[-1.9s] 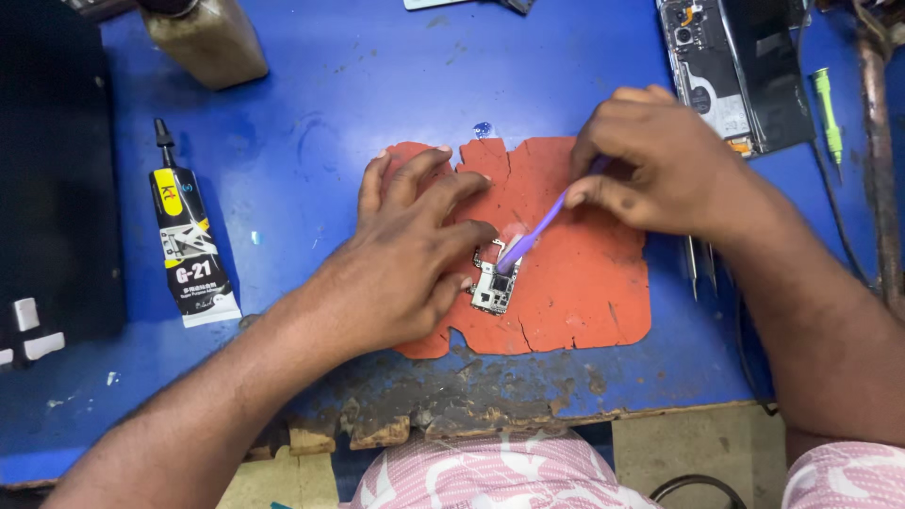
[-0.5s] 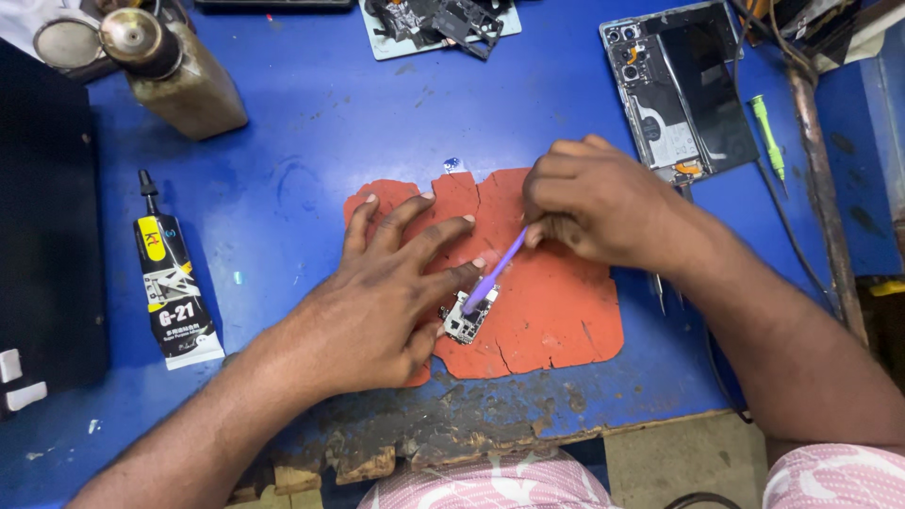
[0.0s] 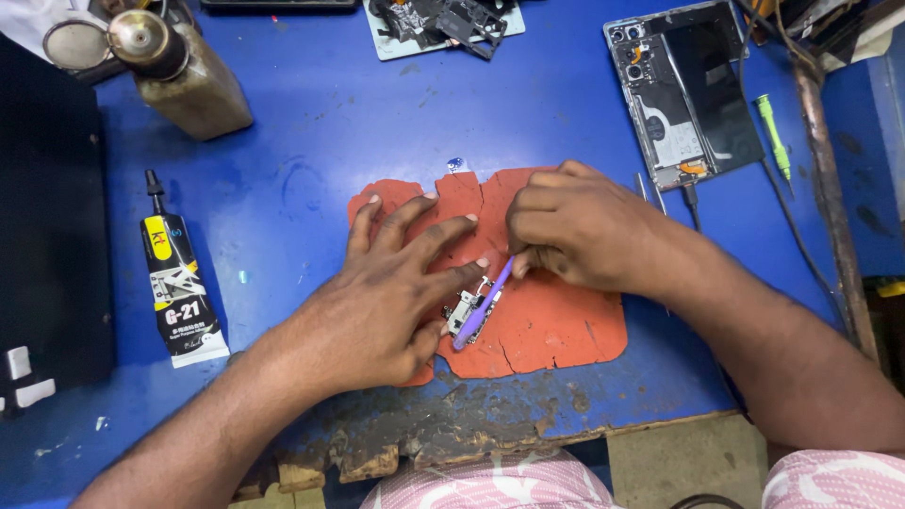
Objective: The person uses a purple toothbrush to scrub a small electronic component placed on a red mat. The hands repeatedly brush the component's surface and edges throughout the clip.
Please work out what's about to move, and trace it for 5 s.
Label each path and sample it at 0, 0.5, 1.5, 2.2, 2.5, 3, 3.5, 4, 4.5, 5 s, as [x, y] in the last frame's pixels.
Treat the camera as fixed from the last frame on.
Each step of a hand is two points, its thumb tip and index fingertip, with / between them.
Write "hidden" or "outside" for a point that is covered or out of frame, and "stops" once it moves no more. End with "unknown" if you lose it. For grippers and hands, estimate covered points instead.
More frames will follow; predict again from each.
purple toothbrush: [492, 293] [510, 257] [502, 260] [497, 262] [498, 261] [490, 282] [491, 269] [487, 275] [480, 281] [496, 261]
left hand: [431, 328]/[476, 270] [429, 330]/[476, 269] [431, 327]/[475, 267] [426, 325]/[463, 265] [421, 320]/[462, 266] [418, 304]/[462, 271] [423, 303]/[466, 268] [421, 299]/[463, 265] [415, 299]/[460, 269] [422, 300]/[459, 274]
right hand: [536, 260]/[539, 240] [533, 243]/[540, 229] stops

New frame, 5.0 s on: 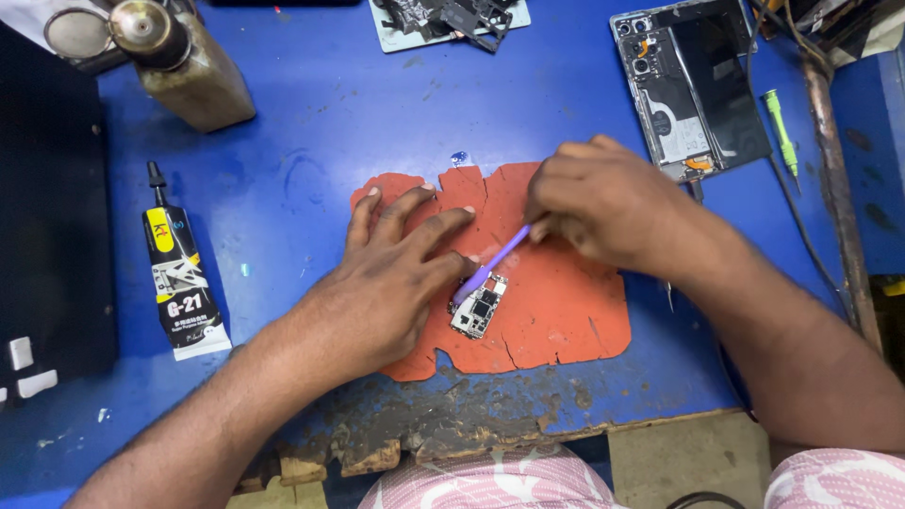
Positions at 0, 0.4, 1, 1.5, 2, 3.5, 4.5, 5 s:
purple toothbrush: [501, 256] [511, 253] [514, 261] [502, 289] [513, 271] [520, 252] [530, 247] [501, 287]
left hand: [425, 294]/[462, 269] [427, 303]/[465, 267] [446, 305]/[463, 274] stops
right hand: [536, 241]/[535, 231] [546, 230]/[542, 225] [557, 236]/[547, 231] [562, 250]/[551, 241] [549, 247]/[539, 242] [557, 232]/[547, 219] [556, 230]/[550, 219] [554, 246]/[550, 237]

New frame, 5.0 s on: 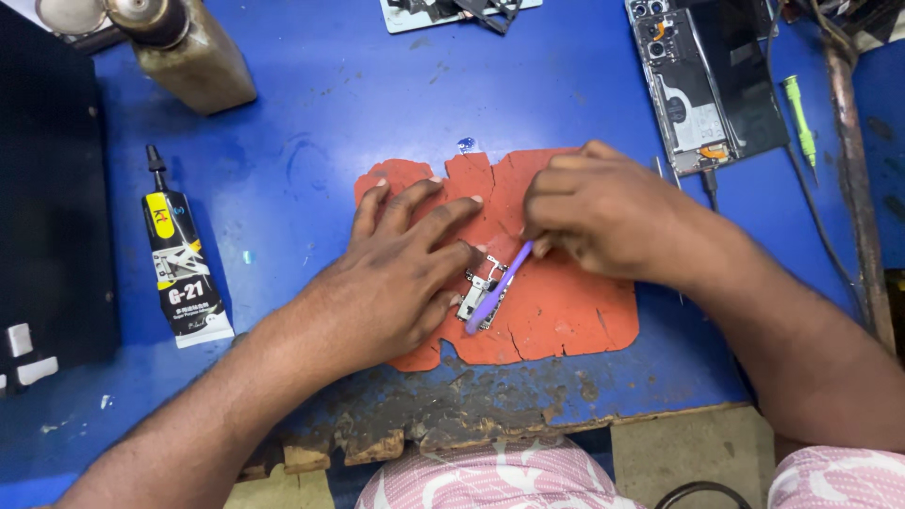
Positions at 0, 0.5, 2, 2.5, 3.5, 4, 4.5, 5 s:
purple toothbrush: [508, 277] [523, 247] [510, 266] [513, 267] [512, 279] [524, 261] [522, 282] [526, 248]
left hand: [455, 293]/[470, 259] [458, 296]/[470, 260] [455, 292]/[469, 259] [458, 294]/[469, 257] [439, 303]/[466, 261] stops
right hand: [562, 237]/[558, 227] [558, 225]/[554, 218] [571, 236]/[554, 230] [571, 240]/[557, 233] [586, 244]/[560, 243] [574, 228]/[554, 222] [588, 240]/[564, 243] [579, 219]/[568, 211]

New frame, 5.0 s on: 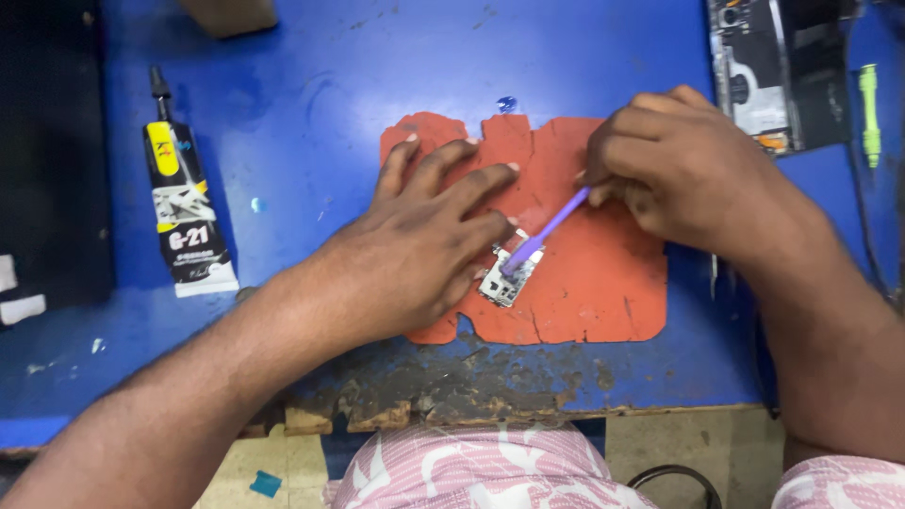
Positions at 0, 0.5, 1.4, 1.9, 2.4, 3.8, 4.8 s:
purple toothbrush: [554, 223] [532, 247] [546, 223] [527, 250] [543, 237] [531, 258] [531, 255]
left hand: [462, 275]/[495, 230] [465, 271]/[491, 229] [464, 271]/[489, 233] [463, 274]/[497, 231] [467, 267]/[493, 230] [477, 263]/[493, 229] [473, 269]/[496, 227]
right hand: [617, 197]/[607, 187] [612, 221]/[593, 214] [603, 202]/[583, 201] [605, 216]/[586, 213] [611, 216]/[587, 209] [590, 222]/[589, 210] [600, 214]/[595, 209]

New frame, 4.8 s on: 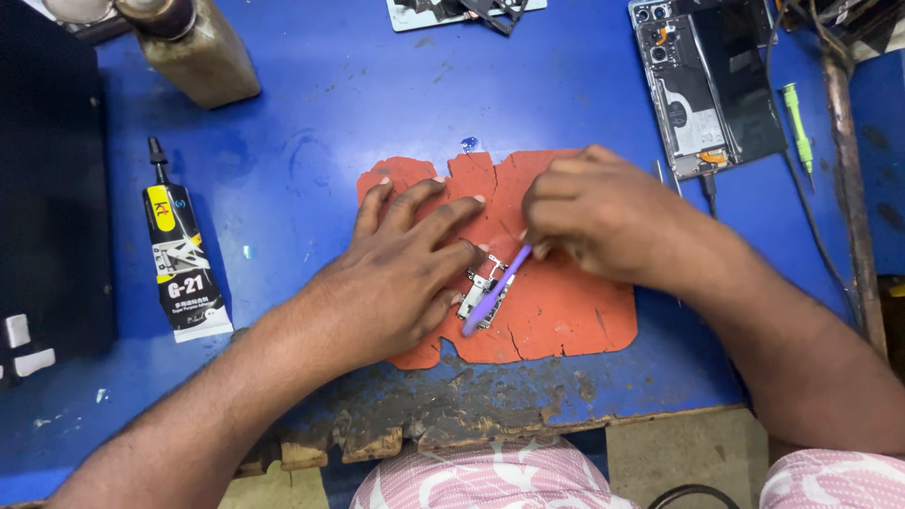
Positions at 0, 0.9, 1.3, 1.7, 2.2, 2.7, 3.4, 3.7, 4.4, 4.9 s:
purple toothbrush: [506, 279] [532, 244] [533, 240] [527, 249] [505, 281] [530, 238] [525, 244] [527, 242] [527, 240] [502, 282]
right hand: [565, 237]/[558, 233] [571, 224]/[563, 217] [575, 219]/[567, 212] [575, 223]/[562, 217] [561, 240]/[559, 238] [566, 219]/[563, 211] [566, 222]/[557, 216] [571, 224]/[557, 219] [569, 220]/[566, 214] [555, 234]/[556, 233]

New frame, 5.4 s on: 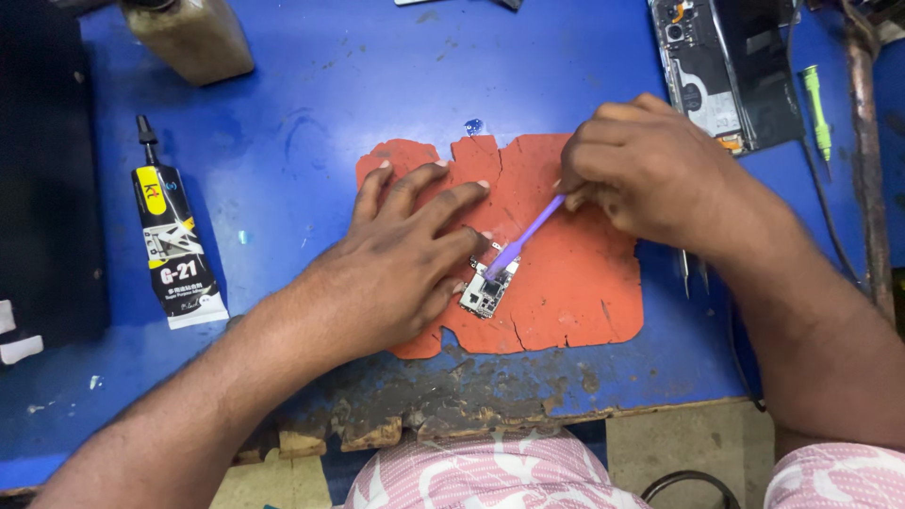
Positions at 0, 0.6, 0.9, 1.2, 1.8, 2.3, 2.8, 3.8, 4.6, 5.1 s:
purple toothbrush: [533, 229] [518, 260] [511, 271] [515, 272] [537, 242] [522, 267] [529, 234] [390, 218] [456, 264] [450, 256]
left hand: [458, 281]/[473, 245] [461, 282]/[476, 243] [460, 282]/[476, 243] [460, 283]/[477, 244] [458, 284]/[472, 245] [460, 278]/[473, 242] [463, 281]/[477, 245] [464, 241]/[487, 216] [429, 253]/[424, 235] [420, 239]/[401, 226]
right hand: [571, 206]/[570, 200] [584, 226]/[569, 224] [582, 223]/[570, 219] [571, 225]/[566, 223] [601, 211]/[570, 209] [591, 225]/[574, 228] [583, 202]/[568, 199] [520, 241]/[530, 208] [527, 188]/[528, 170] [527, 302]/[493, 254]

